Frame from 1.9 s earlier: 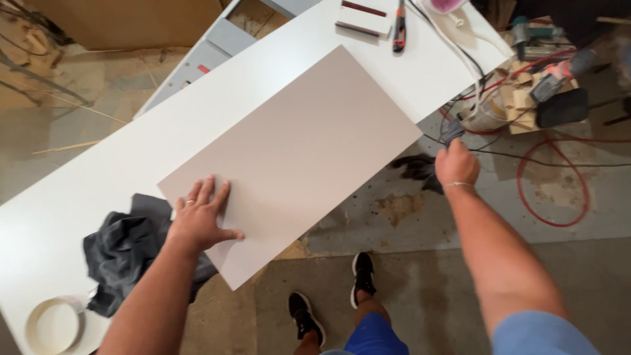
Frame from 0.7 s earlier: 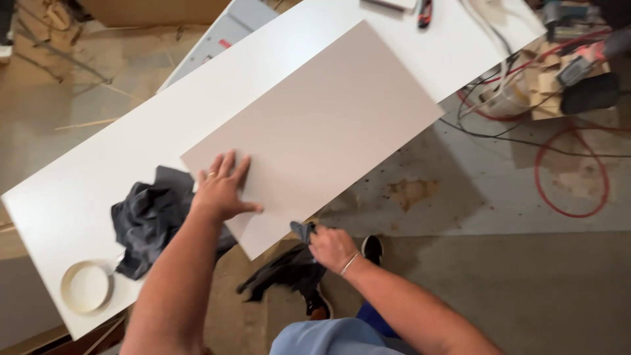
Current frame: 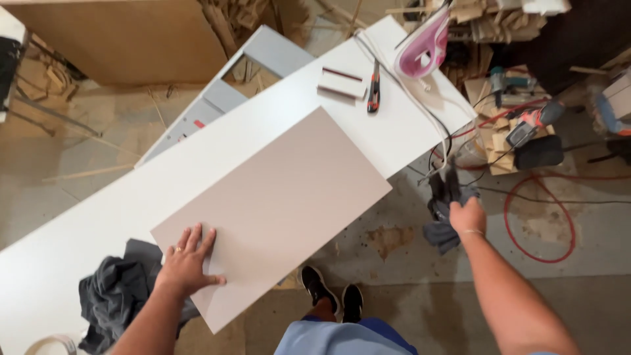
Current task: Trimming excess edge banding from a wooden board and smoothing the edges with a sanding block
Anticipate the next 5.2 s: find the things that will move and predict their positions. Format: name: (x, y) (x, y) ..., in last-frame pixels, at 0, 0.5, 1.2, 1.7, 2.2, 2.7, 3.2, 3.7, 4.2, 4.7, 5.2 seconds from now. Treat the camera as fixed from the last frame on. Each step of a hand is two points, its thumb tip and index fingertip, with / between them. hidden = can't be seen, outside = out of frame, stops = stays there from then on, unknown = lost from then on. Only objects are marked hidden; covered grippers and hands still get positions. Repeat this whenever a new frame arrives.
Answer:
beige laminated board: (271, 215) (271, 215) (271, 215) (271, 215) (271, 215) (271, 215) (271, 215) (281, 202) (265, 197) (244, 161) (249, 146)
dark gray rag with white print: (446, 209) (502, 158) (406, 135) (409, 142) (409, 140) (419, 132) stops
left hand: (223, 283)/(212, 230) (252, 240)/(222, 216) (349, 214)/(312, 195) unknown
right hand: (456, 203)/(465, 208) (569, 61)/(592, 48) (391, 192)/(391, 185) (381, 197)/(377, 196) (395, 186)/(396, 185) (427, 113)/(437, 108) (389, 211)/(374, 193) (370, 225)/(353, 203) (347, 176)/(346, 167) (300, 118)/(297, 98) (298, 189)/(297, 185)

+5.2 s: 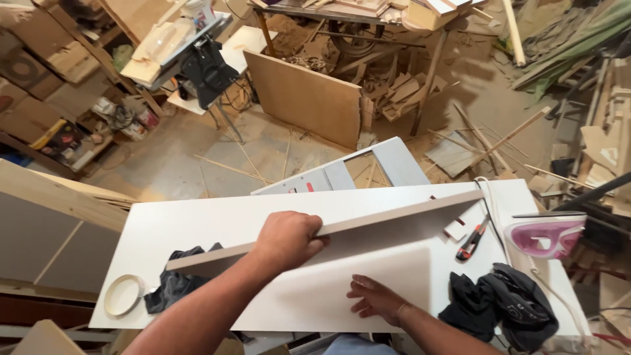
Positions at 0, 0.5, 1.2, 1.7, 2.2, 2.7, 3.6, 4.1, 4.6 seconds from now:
beige laminated board: (330, 235) (369, 202) (312, 276) (325, 306) (331, 298) (323, 304) stops
white sanding block with dark sandpaper: (456, 227) (456, 227) (456, 227) (456, 227) (456, 227) (456, 227) (431, 208) (436, 227) (455, 345)
left hand: (325, 241)/(307, 238) (293, 249)/(270, 262) (227, 294)/(228, 296) (243, 349)/(250, 353) (250, 347)/outside (238, 348)/outside outside (311, 340)/(297, 311) (315, 276)/(311, 241)
right hand: (351, 284)/(353, 278) (380, 261)/(373, 270) (336, 219)/(362, 227) (329, 246)/(350, 252) (337, 236)/(356, 239) (440, 275)/(450, 271) (421, 225)/(439, 198) (433, 221)/(435, 218) (452, 326)/(457, 318)

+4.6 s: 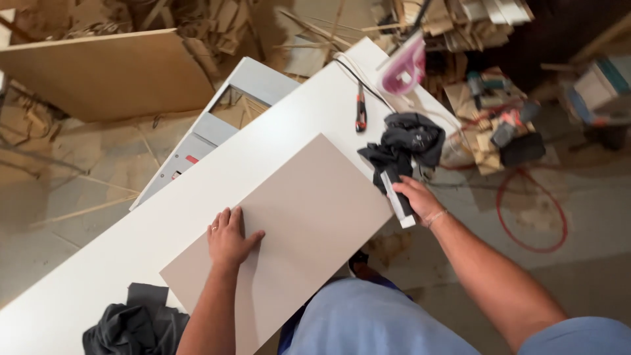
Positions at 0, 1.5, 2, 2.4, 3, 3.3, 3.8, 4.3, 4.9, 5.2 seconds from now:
white sanding block with dark sandpaper: (397, 197) (366, 266) (345, 284) (276, 347) outside outside outside (327, 303) (371, 259) (348, 276)
left hand: (261, 234)/(236, 208) (260, 265)/(240, 234) (241, 286)/(233, 248) (242, 285)/(234, 247) (242, 283)/(234, 246) (242, 284)/(234, 247) (242, 285)/(234, 248) (240, 287)/(232, 250) (238, 285)/(230, 248) (237, 284)/(228, 247)
right hand: (388, 185)/(388, 178) (358, 258)/(373, 241) (337, 275)/(351, 263) (271, 336)/(282, 321) outside/(263, 353) outside/(268, 347) outside/(274, 347) (317, 297)/(333, 295) (366, 250)/(381, 246) (351, 259)/(363, 258)

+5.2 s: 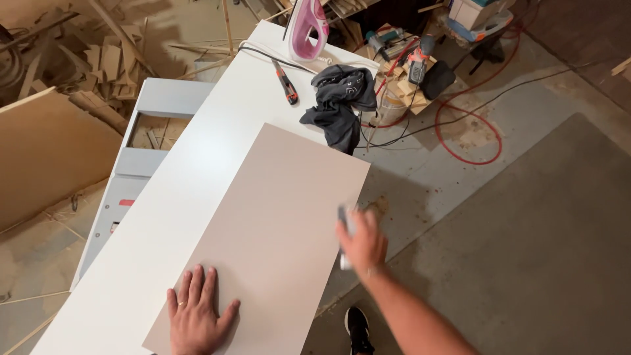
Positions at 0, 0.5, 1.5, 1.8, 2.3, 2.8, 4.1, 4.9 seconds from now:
white sanding block with dark sandpaper: (345, 237) (362, 194) (322, 298) outside (318, 304) (370, 178) outside outside
right hand: (341, 220)/(352, 213) (360, 181)/(370, 174) (321, 288)/(339, 279) outside (316, 289)/(333, 280) (367, 165)/(379, 159) outside outside

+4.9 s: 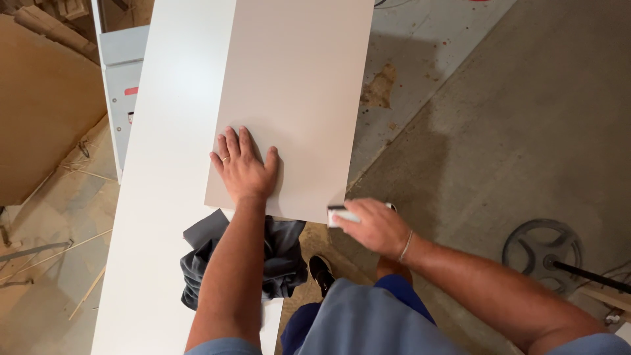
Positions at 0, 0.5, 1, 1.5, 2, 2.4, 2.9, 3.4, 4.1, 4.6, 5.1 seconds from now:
white sanding block with dark sandpaper: (345, 216) (361, 168) (348, 164) (352, 134) (360, 99) (365, 49) outside outside outside stops
left hand: (275, 152)/(243, 130) (276, 152)/(243, 131) (275, 153)/(242, 131) (271, 157)/(240, 134) (270, 155)/(240, 133) (271, 156)/(239, 132) (267, 153)/(232, 138) (269, 146)/(230, 147) (270, 145)/(232, 145) (267, 143)/(229, 144) (266, 138)/(228, 140)
right hand: (337, 216)/(341, 212) (350, 189)/(359, 170) (346, 168)/(352, 151) (355, 129)/(352, 118) (365, 90)/(354, 82) (371, 47)/(355, 31) outside outside outside outside outside

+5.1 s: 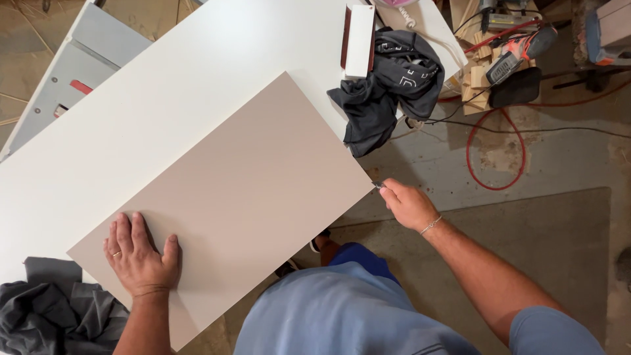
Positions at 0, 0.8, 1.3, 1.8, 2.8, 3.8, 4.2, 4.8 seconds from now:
orange and black utility knife: (399, 202) (389, 207) (371, 228) (308, 280) (298, 285) (217, 347) outside (314, 339)
left hand: (173, 237)/(135, 214) (172, 236)/(135, 214) (175, 235)/(138, 212) (171, 259)/(140, 225) (160, 267)/(134, 230) (161, 268)/(138, 232) (163, 269)/(141, 231) (163, 265)/(141, 228)
right hand: (385, 190)/(392, 200) (376, 194)/(385, 204) (359, 207)/(358, 218) (294, 261)/(295, 264) (282, 268)/(288, 271) (199, 342)/(206, 343) outside (310, 299)/(313, 309)

